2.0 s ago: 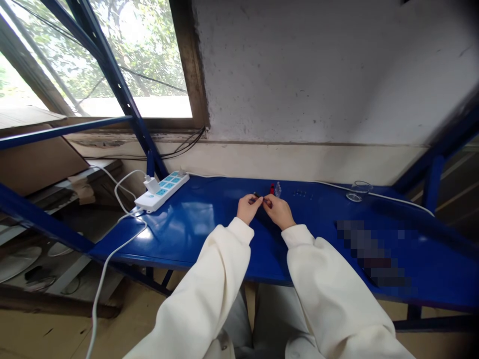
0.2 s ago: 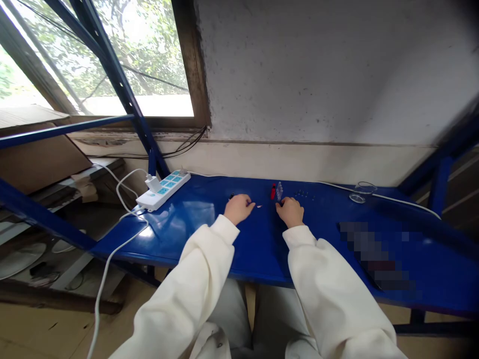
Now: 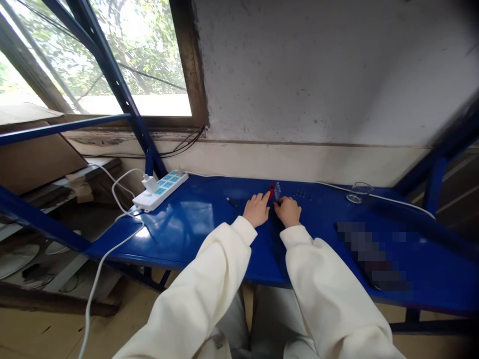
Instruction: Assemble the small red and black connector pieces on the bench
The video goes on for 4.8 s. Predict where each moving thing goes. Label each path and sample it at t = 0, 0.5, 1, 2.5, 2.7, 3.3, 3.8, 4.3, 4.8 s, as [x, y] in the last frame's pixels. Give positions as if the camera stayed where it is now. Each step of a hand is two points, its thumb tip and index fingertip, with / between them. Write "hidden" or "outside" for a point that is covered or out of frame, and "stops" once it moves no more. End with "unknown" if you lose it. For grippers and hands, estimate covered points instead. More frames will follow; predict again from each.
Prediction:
black connector piece: [232, 201] [232, 201] [232, 201] [241, 197] [242, 197] [230, 190] stops
red connector piece: [271, 192] [272, 193] [259, 197] [267, 202] [267, 202] [267, 202] [267, 202] [265, 203] [240, 194]
left hand: [267, 207]/[269, 193] [269, 198]/[270, 196] [255, 199]/[255, 198] [235, 194]/[242, 191] [235, 195]/[240, 196] [231, 196]/[229, 196] [229, 198]/[226, 197] [227, 196]/[223, 194] [215, 190]/[215, 190]
right hand: [277, 203]/[280, 202] [277, 201]/[279, 200] [275, 201]/[276, 202] [265, 204]/[267, 206] [265, 204]/[267, 206] [264, 204]/[267, 206] [264, 205]/[267, 207] [262, 205]/[265, 207] [240, 199]/[242, 199]

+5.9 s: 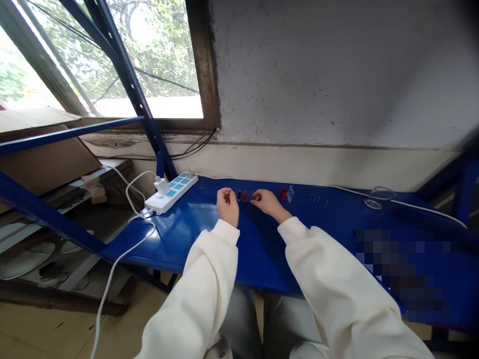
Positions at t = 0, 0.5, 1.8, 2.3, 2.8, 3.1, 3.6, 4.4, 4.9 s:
red connector piece: [284, 195] [284, 195] [272, 200] [271, 199] [275, 202] [274, 203] [275, 206] [254, 195] [252, 197]
clear connector insert: hidden [290, 197] [284, 199] [277, 207] hidden hidden hidden hidden hidden
left hand: [234, 195]/[234, 192] [278, 207]/[286, 191] [269, 201]/[268, 199] [267, 200]/[266, 198] [274, 205]/[275, 196] [273, 204]/[274, 199] [273, 205]/[274, 204] [255, 190]/[253, 190] [250, 191]/[251, 192]
right hand: [253, 202]/[254, 199] [292, 203]/[295, 203] [285, 204]/[285, 206] [278, 208]/[279, 210] [277, 208]/[279, 209] [276, 207]/[278, 209] [276, 208]/[278, 210] [273, 208]/[274, 212] [274, 208]/[274, 212]

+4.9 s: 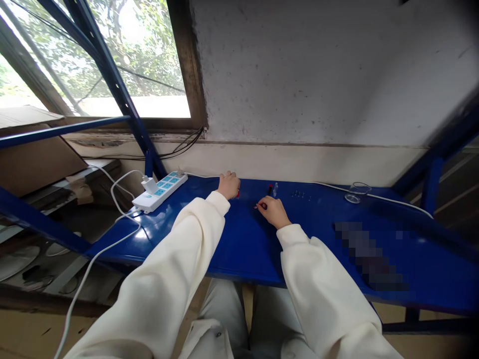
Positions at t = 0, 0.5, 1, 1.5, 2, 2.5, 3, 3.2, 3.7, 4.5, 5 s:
black connector piece: hidden hidden hidden [272, 192] [270, 193] [259, 197] [258, 198] [258, 199] [251, 197] [253, 192] [259, 195]
clear connector insert: hidden hidden hidden hidden hidden [275, 192] [268, 192] [265, 193] stops
left hand: [237, 189]/[238, 190] [236, 189]/[237, 189] [237, 190]/[239, 187] [264, 201]/[271, 187] [267, 194]/[270, 190] [261, 198]/[260, 197] [255, 199]/[252, 199] [255, 199]/[252, 199] [252, 197]/[249, 197] [253, 197]/[251, 192] [258, 199]/[257, 194]
right hand: [259, 205]/[260, 208] [259, 205]/[260, 208] [261, 204]/[261, 207] [274, 203]/[274, 199] [272, 203]/[272, 197] [269, 201]/[271, 196] [268, 202]/[269, 197] [263, 204]/[262, 201] [273, 192]/[271, 191] [273, 191]/[271, 192] [269, 194]/[266, 194]

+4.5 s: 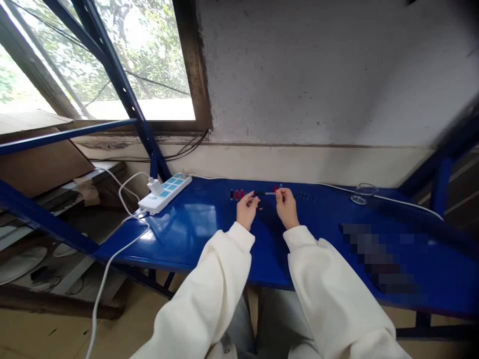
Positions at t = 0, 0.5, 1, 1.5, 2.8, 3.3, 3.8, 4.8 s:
black connector piece: [258, 193] [264, 196] [266, 200] [261, 188] [248, 193] stops
red connector piece: [275, 188] [275, 188] [275, 188] [275, 188] [275, 188] [275, 188] [275, 191] [268, 201]
left hand: [258, 198]/[256, 193] [263, 200]/[262, 195] [263, 204]/[264, 200] [258, 185]/[259, 185] [246, 190]/[248, 191] [266, 193]/[272, 185] [272, 196]/[277, 187] [262, 201]/[262, 202]
right hand: [279, 192]/[277, 193] [274, 195]/[271, 195] [271, 205]/[268, 192] [270, 204]/[267, 190] [273, 201]/[267, 196] [283, 203]/[281, 198] [280, 206]/[280, 197] [272, 198]/[276, 192]

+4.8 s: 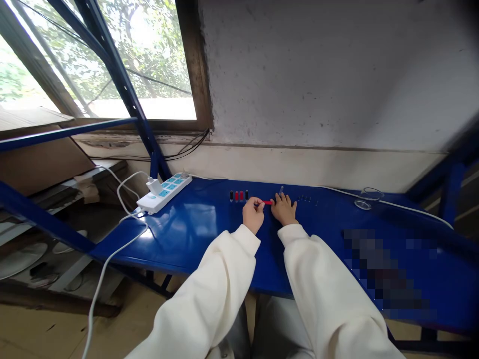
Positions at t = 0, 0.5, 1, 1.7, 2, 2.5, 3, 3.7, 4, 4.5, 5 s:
red connector piece: [269, 203] [265, 200] [265, 200] [265, 195] [267, 197] [255, 198] stops
clear connector insert: [282, 190] [283, 192] [275, 198] [269, 198] hidden hidden hidden hidden hidden hidden hidden
left hand: [262, 204]/[263, 204] [261, 201]/[260, 202] [261, 201]/[260, 202] [261, 206]/[260, 190] [259, 206]/[267, 194] [244, 201]/[246, 196] [243, 203]/[245, 197] [265, 209]/[262, 218] [265, 209]/[262, 217] [264, 210]/[260, 219] [258, 203]/[253, 188]
right hand: [273, 200]/[277, 195] [288, 191]/[288, 190] [284, 190]/[283, 195] [268, 198]/[266, 197] [265, 202]/[266, 201] [254, 201]/[256, 202] [253, 202]/[255, 201] [270, 206]/[267, 204] stops

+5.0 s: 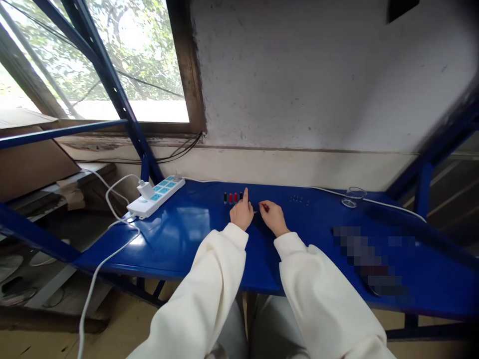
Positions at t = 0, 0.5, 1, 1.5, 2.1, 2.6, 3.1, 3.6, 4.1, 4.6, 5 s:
red connector piece: [250, 199] [253, 200] [260, 201] [254, 197] [254, 206] [260, 203] [268, 192] stops
clear connector insert: hidden hidden [266, 201] [267, 196] [257, 197] hidden hidden hidden hidden [271, 193] [271, 193]
left hand: [251, 204]/[246, 190] [251, 200]/[253, 197] [257, 201]/[257, 199] [250, 195]/[251, 200] [255, 197]/[256, 199] [254, 200]/[253, 196] [260, 211]/[264, 209] [260, 212]/[265, 211] [256, 210]/[257, 199] [247, 205]/[239, 188] [246, 202]/[242, 190]
right hand: [262, 206]/[258, 205] [263, 203]/[260, 203] [268, 198]/[266, 208] [278, 193]/[274, 205] [256, 205]/[255, 207] [257, 208]/[259, 210] [267, 195]/[269, 197] [269, 197]/[269, 196] [269, 198]/[269, 197] [272, 201]/[274, 200] [263, 207]/[261, 208]

